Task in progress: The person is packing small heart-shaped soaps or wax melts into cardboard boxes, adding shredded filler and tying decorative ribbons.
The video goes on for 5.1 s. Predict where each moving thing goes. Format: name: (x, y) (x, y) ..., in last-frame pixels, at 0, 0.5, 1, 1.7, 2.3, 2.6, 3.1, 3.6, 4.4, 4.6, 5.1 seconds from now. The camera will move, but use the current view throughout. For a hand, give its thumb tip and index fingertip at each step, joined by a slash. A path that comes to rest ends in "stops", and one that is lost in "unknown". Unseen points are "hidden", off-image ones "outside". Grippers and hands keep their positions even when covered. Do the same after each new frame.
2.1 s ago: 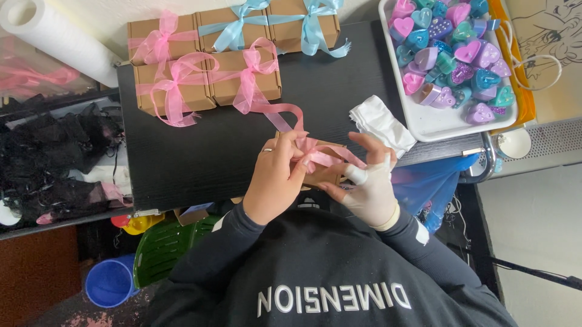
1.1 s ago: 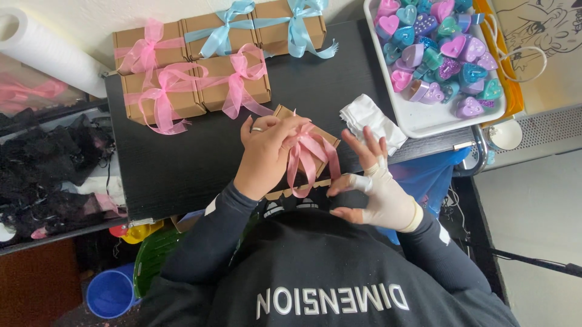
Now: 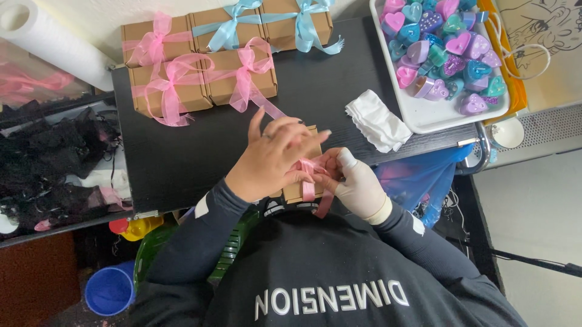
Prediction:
small closed cardboard box: (302, 165) (302, 167) (314, 172) (313, 165) (312, 160) stops
pink satin ribbon: (309, 167) (305, 166) (310, 168) (309, 161) (306, 156) stops
left hand: (312, 183)/(325, 135) (290, 176)/(272, 183) (278, 170)/(266, 181) (281, 173)/(264, 185) (281, 201)/(280, 196) (272, 182)/(274, 201) (278, 183)/(279, 189) (269, 185)/(262, 191) (288, 179)/(279, 168) (288, 186)/(278, 183) (293, 162)/(306, 152)
right hand: (314, 179)/(322, 166) (329, 168)/(327, 161) (329, 165)/(332, 155) (333, 168)/(308, 158) (326, 168)/(308, 155) (324, 169)/(309, 156) (324, 167)/(308, 157) stops

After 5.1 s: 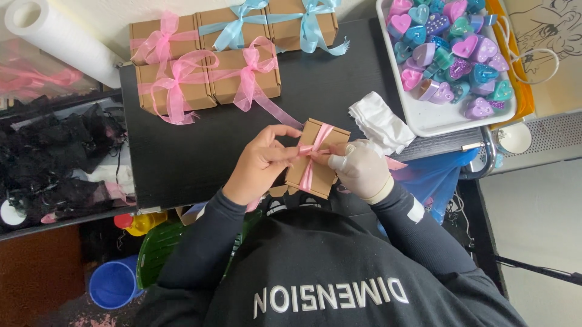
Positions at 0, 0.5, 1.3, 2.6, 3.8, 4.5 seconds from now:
small closed cardboard box: (317, 158) (322, 158) (321, 159) (329, 169) (319, 174) (320, 180)
pink satin ribbon: (310, 152) (317, 154) (323, 160) (327, 168) (313, 172) (314, 180)
left hand: (296, 159)/(309, 149) (312, 163)/(317, 153) (315, 160)/(315, 154) (324, 167)/(330, 163) (302, 169)/(292, 136) (299, 182)/(305, 181)
right hand: (327, 160)/(312, 153) (334, 163)/(322, 158) (352, 143)/(347, 118) (334, 164)/(353, 135) (344, 165)/(348, 175) (342, 170)/(347, 178)

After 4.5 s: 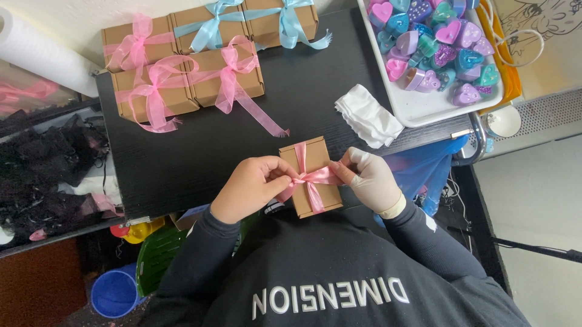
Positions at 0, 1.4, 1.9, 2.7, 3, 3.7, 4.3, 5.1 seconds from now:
small closed cardboard box: (311, 177) (305, 158) (308, 159) (312, 157) (313, 156) (307, 158) (306, 143) (289, 57)
pink satin ribbon: (306, 178) (306, 155) (307, 151) (308, 156) (309, 157) (305, 159) (306, 154) (295, 58)
left hand: (290, 180)/(296, 179) (296, 149)/(297, 135) (298, 153)/(299, 136) (276, 162)/(258, 146) (272, 164)/(253, 149) (282, 178)/(280, 167) (250, 178)/(250, 166) (218, 181)/(217, 176)
right hand: (333, 165)/(339, 173) (320, 152)/(307, 143) (304, 148)/(309, 145) (349, 146)/(343, 135) (354, 145)/(353, 133) (331, 169)/(348, 129) (298, 188)/(293, 124) (284, 81)/(266, 42)

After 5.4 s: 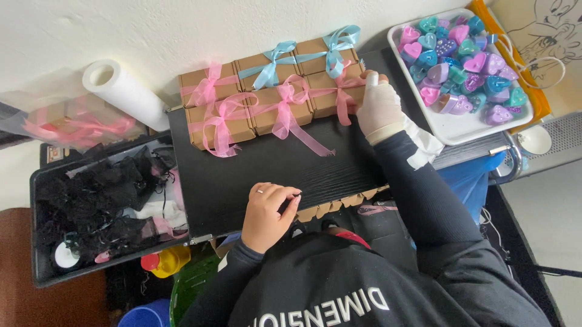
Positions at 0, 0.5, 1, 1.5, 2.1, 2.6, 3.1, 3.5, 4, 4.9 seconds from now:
small closed cardboard box: (336, 91) (344, 78) stops
pink satin ribbon: (341, 89) (345, 75) stops
open cardboard box with lid: hidden hidden (288, 219) (301, 217) (388, 234) (420, 217) (369, 151) (377, 137) stops
blue plastic bag: (467, 183) (467, 183) (467, 183) (467, 183) (467, 183) (467, 183) (456, 206) (444, 207) (438, 198) (425, 193)
left hand: (297, 198)/(297, 194) (299, 197)/(298, 194) (309, 218)/(280, 209) (311, 212)/(284, 209) (353, 223)/(345, 216) (396, 240)/(402, 207) (363, 175)/(332, 145) (392, 211)/(385, 193) (461, 237)/(466, 227) (408, 192)/(405, 183)
right hand: (350, 110)/(366, 75) (376, 138)/(398, 90) (403, 225)/(407, 204) (395, 229)/(389, 215) (436, 222)/(438, 217) (462, 204)/(463, 193) (478, 207)/(474, 207) (418, 222)/(412, 223) (390, 227)/(380, 225) (400, 217)/(405, 201)

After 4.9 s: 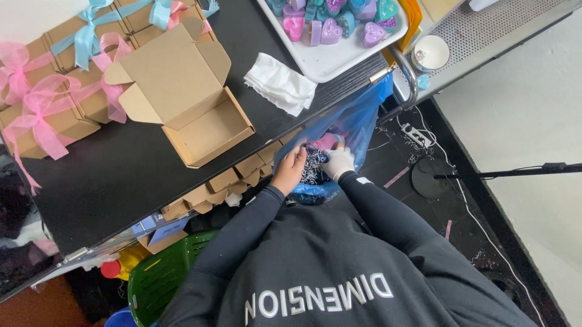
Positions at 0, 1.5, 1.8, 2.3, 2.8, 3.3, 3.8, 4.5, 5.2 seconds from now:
bunch of blue, black and white shredded filler: (315, 163) (310, 156) (324, 143) (339, 138) (349, 126) (347, 133) (355, 136) (340, 147) (224, 176)
blue plastic bag: (336, 141) (328, 136) (324, 140) (320, 139) (320, 136) (329, 137) (328, 136) (338, 134) (338, 134)
left hand: (305, 150)/(305, 139) (298, 175)/(291, 166) (295, 175)/(290, 167) (290, 171)/(285, 167) (294, 169)/(283, 150) (313, 146)/(314, 151) (310, 155)/(303, 138) (317, 144)/(335, 156) (211, 172)/(234, 144)
right hand: (321, 170)/(324, 152) (322, 160)/(315, 149) (341, 142)/(341, 124) (343, 130)/(328, 124) (356, 121)/(345, 121) (365, 130)/(339, 124) (373, 131)/(345, 127) (369, 134)/(331, 129) (233, 189)/(210, 169)

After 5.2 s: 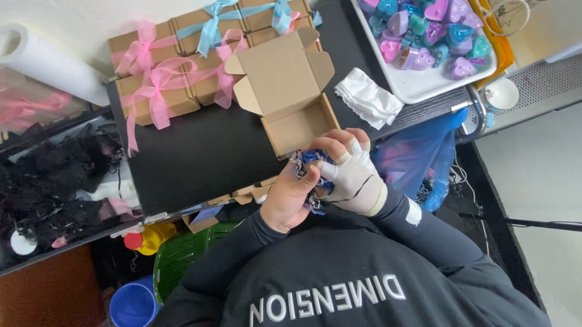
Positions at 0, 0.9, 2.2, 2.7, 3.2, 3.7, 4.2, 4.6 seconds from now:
bunch of blue, black and white shredded filler: (314, 173) (280, 143) (315, 134) (308, 127) (300, 120) (307, 135) (304, 136) (305, 132)
left hand: (310, 167)/(324, 145) (272, 141)/(295, 133) (270, 120)/(296, 93) (291, 128)/(321, 115) (325, 121)/(297, 91) (305, 147)/(289, 135) (311, 166)/(293, 152) (300, 158)/(290, 137)
right hand: (316, 187)/(307, 164) (270, 196)/(247, 180) (323, 128)/(321, 106) (297, 178)/(276, 150) (324, 172)/(329, 126) (334, 165)/(339, 134) (318, 177)/(320, 135) (333, 169)/(335, 126)

